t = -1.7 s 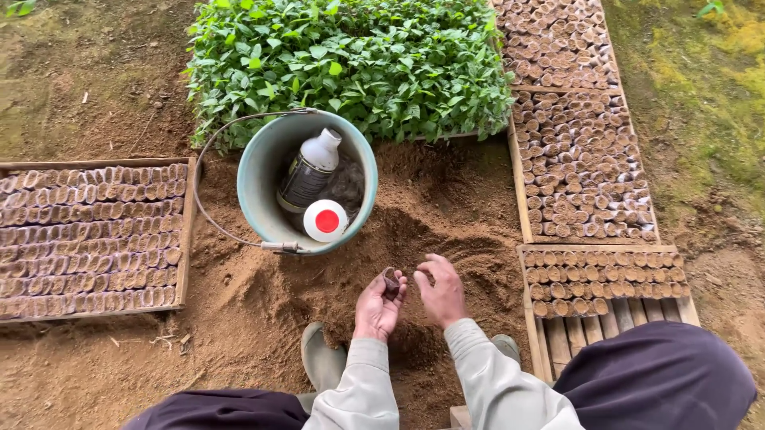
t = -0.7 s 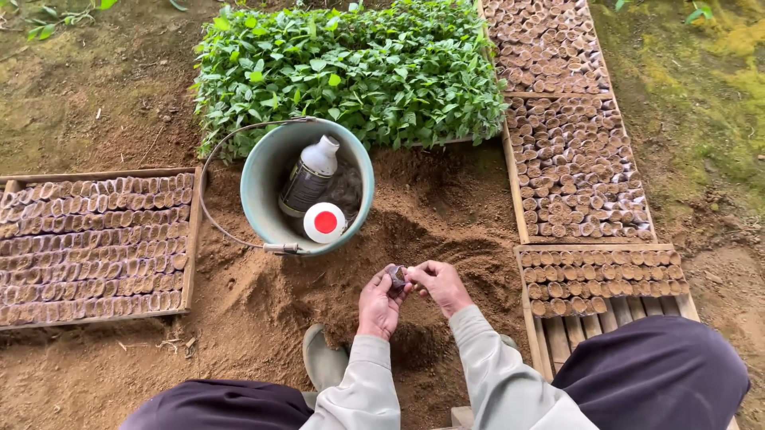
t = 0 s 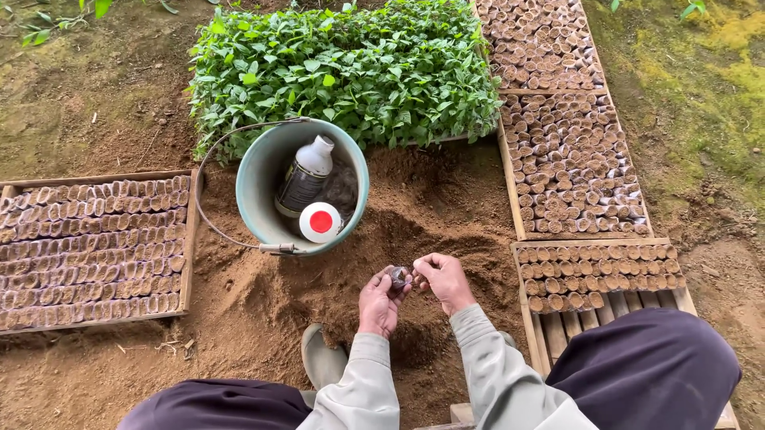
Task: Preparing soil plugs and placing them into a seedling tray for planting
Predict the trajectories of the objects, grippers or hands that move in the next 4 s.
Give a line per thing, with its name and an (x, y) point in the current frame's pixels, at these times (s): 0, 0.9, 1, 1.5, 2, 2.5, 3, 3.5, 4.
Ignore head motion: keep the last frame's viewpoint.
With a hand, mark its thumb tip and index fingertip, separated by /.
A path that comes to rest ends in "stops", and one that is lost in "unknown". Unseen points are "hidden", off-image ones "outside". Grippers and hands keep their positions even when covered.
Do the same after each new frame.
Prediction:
right hand: (413, 264)/(413, 266) (413, 262)/(408, 265) (414, 262)/(408, 266) (414, 264)/(408, 268) (410, 278)/(406, 270) (409, 280)/(404, 275) (409, 287)/(397, 282) (406, 279)/(394, 272) (396, 307)/(400, 294)

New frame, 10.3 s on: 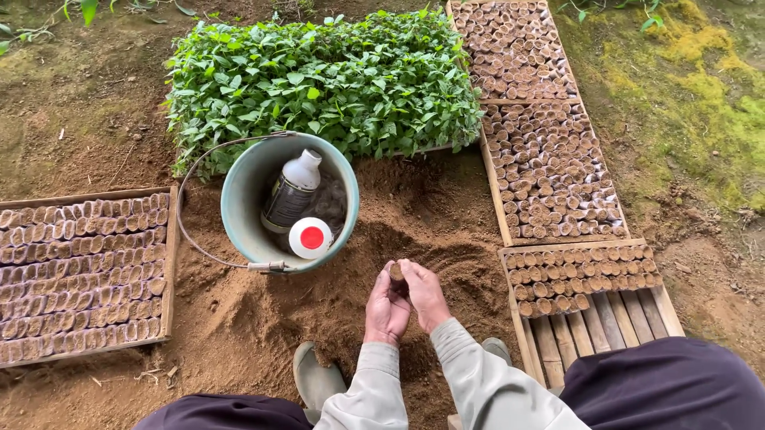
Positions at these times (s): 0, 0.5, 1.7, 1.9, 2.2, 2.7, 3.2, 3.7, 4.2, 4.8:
small soil-filled plastic plug: (398, 275) (406, 274) (434, 282) (436, 283) hidden hidden hidden (612, 314) (621, 302) (600, 296)
left hand: (384, 272)/(391, 263) (395, 271)/(400, 261) (429, 268)/(437, 260) (418, 259)/(451, 260) (432, 258)/(476, 270) (485, 261)/(512, 286) (542, 278)/(565, 296) (593, 310)/(562, 303) (496, 332)/(475, 313) (496, 335)/(474, 315)
right hand: (403, 266)/(402, 260) (413, 264)/(414, 259) (440, 263)/(440, 258) (447, 265)/(448, 260) (464, 276)/(465, 271) (506, 287)/(508, 284) (554, 300)/(555, 297) (620, 314)/(620, 311) (623, 300)/(617, 297) (601, 292)/(600, 291)

